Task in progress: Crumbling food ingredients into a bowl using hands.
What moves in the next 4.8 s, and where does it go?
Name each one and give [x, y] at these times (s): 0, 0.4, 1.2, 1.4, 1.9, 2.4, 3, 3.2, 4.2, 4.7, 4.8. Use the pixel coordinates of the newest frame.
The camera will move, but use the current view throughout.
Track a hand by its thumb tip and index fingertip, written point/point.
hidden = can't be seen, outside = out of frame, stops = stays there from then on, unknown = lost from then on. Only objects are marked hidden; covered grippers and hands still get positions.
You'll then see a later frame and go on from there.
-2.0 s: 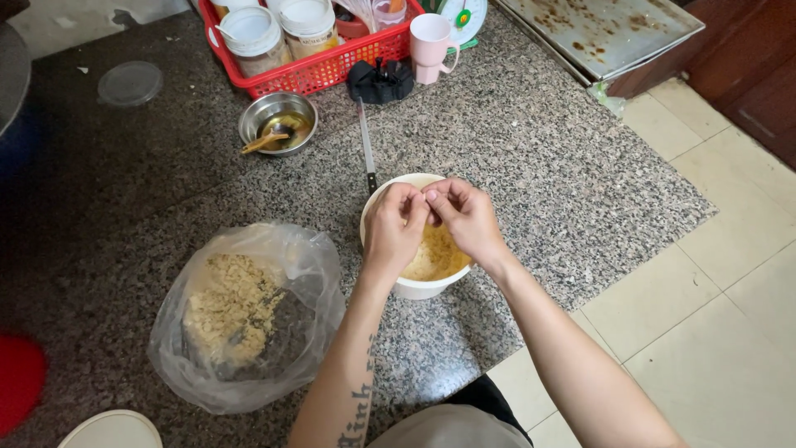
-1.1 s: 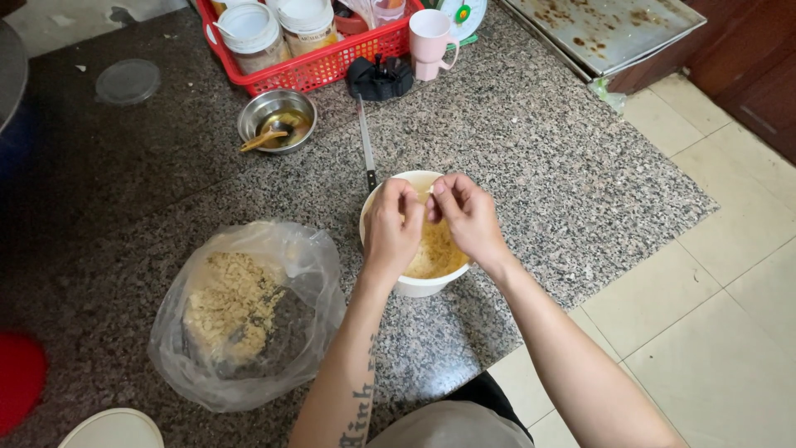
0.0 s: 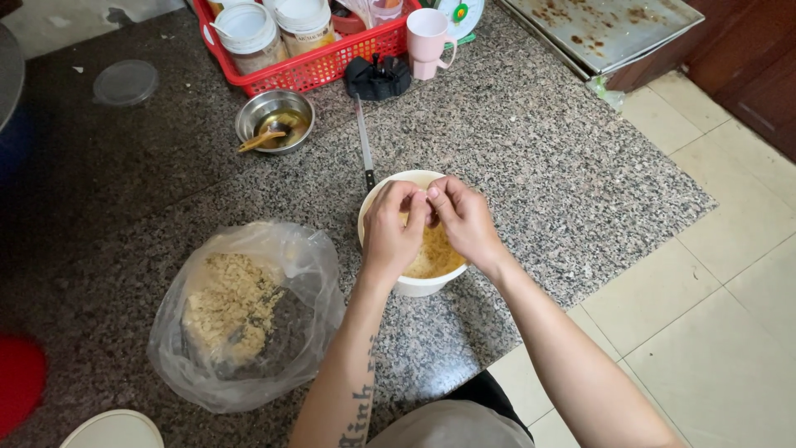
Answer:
right hand: [432, 187]/[427, 200] [437, 186]/[430, 199] [432, 196]/[429, 197] [433, 195]/[429, 196] [430, 199]/[427, 198] [432, 198]/[428, 195] [429, 195]/[428, 194] [431, 199]/[429, 197] [447, 195]/[428, 171] [442, 195]/[434, 173] [435, 195]/[436, 178]

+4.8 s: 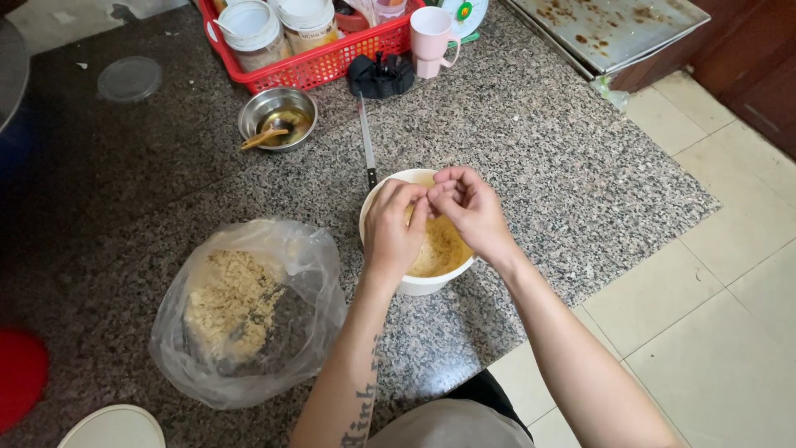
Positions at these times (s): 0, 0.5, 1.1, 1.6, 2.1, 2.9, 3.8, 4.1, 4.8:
pale clump of shredded meat: hidden hidden hidden hidden [214, 347] [200, 288] [441, 203] [438, 209] [447, 186]
left hand: [423, 200]/[424, 197] [422, 194]/[422, 195] [406, 189]/[403, 189] [287, 235]/[285, 226] [258, 343]/[233, 331] [210, 291]/[205, 284] [430, 208]/[437, 185] [432, 199]/[431, 199] [444, 190]/[450, 180]
right hand: [438, 193]/[438, 175] [440, 185]/[442, 176] [446, 198]/[436, 167] [421, 210]/[416, 189] [416, 208]/[410, 186] [419, 194]/[410, 187] [453, 180]/[434, 185] [435, 193]/[426, 186] [445, 186]/[443, 191]

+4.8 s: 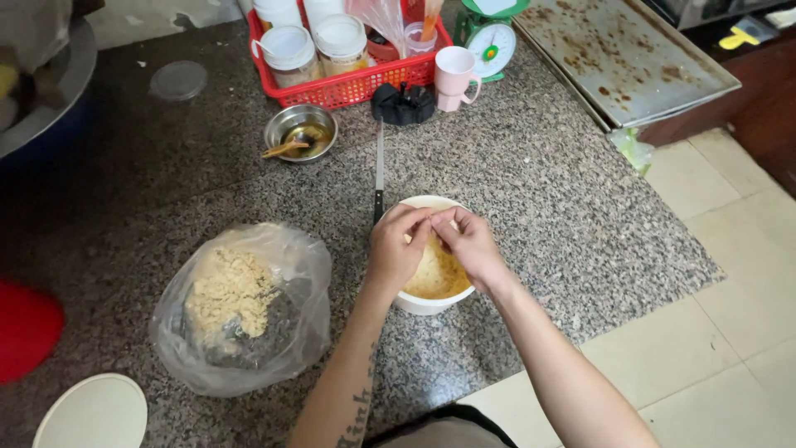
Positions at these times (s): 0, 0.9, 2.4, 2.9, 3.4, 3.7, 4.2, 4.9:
pale clump of shredded meat: [432, 220] [428, 218] [430, 219] [425, 216] [437, 217] [433, 220] [428, 216] [447, 228]
left hand: [428, 223]/[435, 215] [418, 217]/[416, 217] [426, 218]/[425, 221] [419, 216]/[421, 217] [414, 210]/[416, 211] [431, 225]/[427, 214] [419, 214]/[421, 214] [425, 215]/[423, 216]
right hand: [430, 219]/[428, 224] [442, 216]/[434, 221] [431, 224]/[429, 225] [428, 217]/[424, 221] [444, 212]/[432, 213] [446, 215]/[438, 195] [435, 217]/[431, 219] [467, 201]/[447, 193]

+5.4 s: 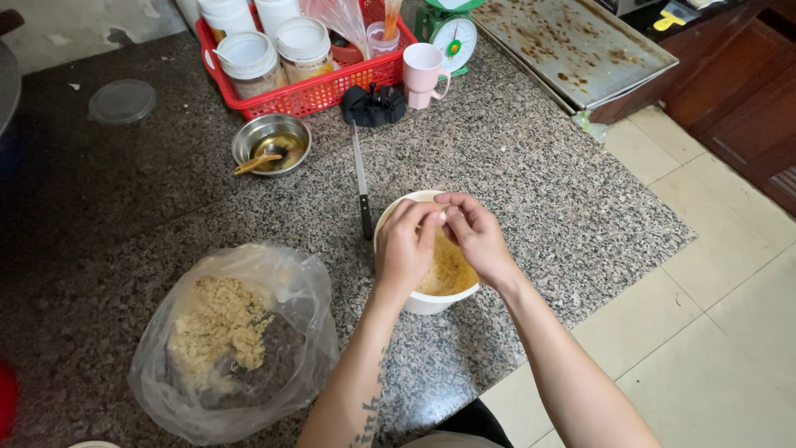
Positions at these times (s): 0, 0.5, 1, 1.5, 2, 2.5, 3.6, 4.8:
left hand: [437, 214]/[440, 214] [422, 209]/[426, 195] [425, 207]/[426, 205] [419, 206]/[421, 208] [420, 205]/[422, 207] [448, 227]/[450, 220] [436, 213]/[434, 215] [405, 201]/[408, 198]
right hand: [452, 209]/[439, 196] [449, 208]/[444, 208] [447, 205]/[442, 210] [453, 200]/[445, 208] [455, 200]/[445, 214] [478, 189]/[451, 182] [437, 215]/[435, 217] [449, 206]/[443, 210]

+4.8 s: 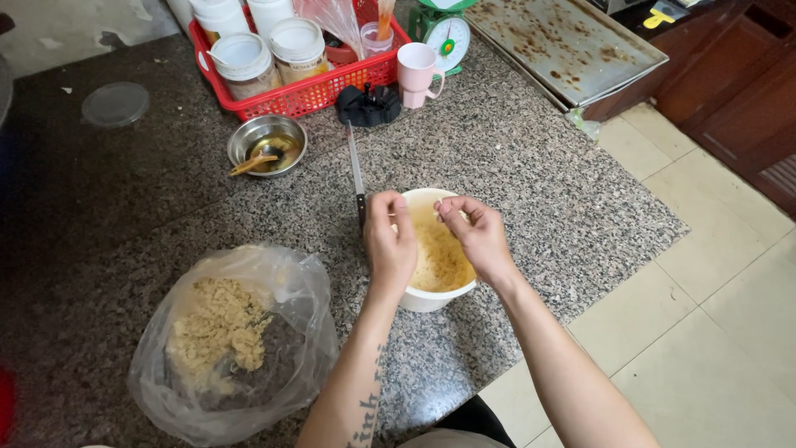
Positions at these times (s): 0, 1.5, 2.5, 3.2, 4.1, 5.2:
pale clump of shredded meat: [438, 207] [437, 209] [440, 209] [453, 203] [439, 209] [444, 203]
left hand: [400, 199]/[403, 197] [432, 211]/[434, 211] [428, 210]/[427, 210] [416, 201]/[418, 204] [429, 208]/[431, 207] [415, 206]/[415, 205]
right hand: [443, 203]/[438, 208] [441, 212]/[441, 213] [449, 205]/[443, 211] [459, 200]/[454, 205] [452, 213]/[438, 195] [447, 206]/[444, 208]

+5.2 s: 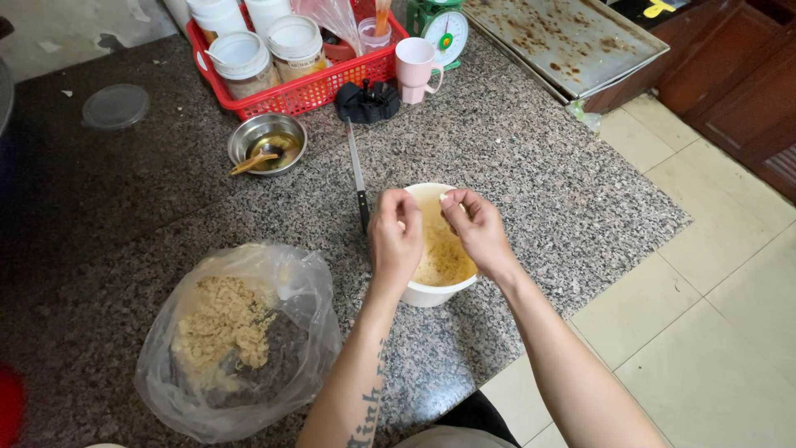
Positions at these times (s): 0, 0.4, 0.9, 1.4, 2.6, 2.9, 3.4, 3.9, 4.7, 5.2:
left hand: [413, 202]/[414, 200] [431, 209]/[430, 212] [431, 206]/[429, 211] [403, 201]/[404, 201] [416, 200]/[418, 198] [418, 196]/[418, 205] [438, 213]/[442, 206] [427, 206]/[431, 189] [410, 200]/[418, 192] [402, 199]/[408, 190]
right hand: [446, 200]/[442, 203] [437, 204]/[437, 208] [436, 206]/[437, 208] [461, 190]/[456, 196] [456, 192]/[447, 199] [451, 193]/[443, 202] [452, 212]/[448, 178] [431, 213]/[431, 207] [450, 196]/[445, 198] [472, 186]/[462, 191]

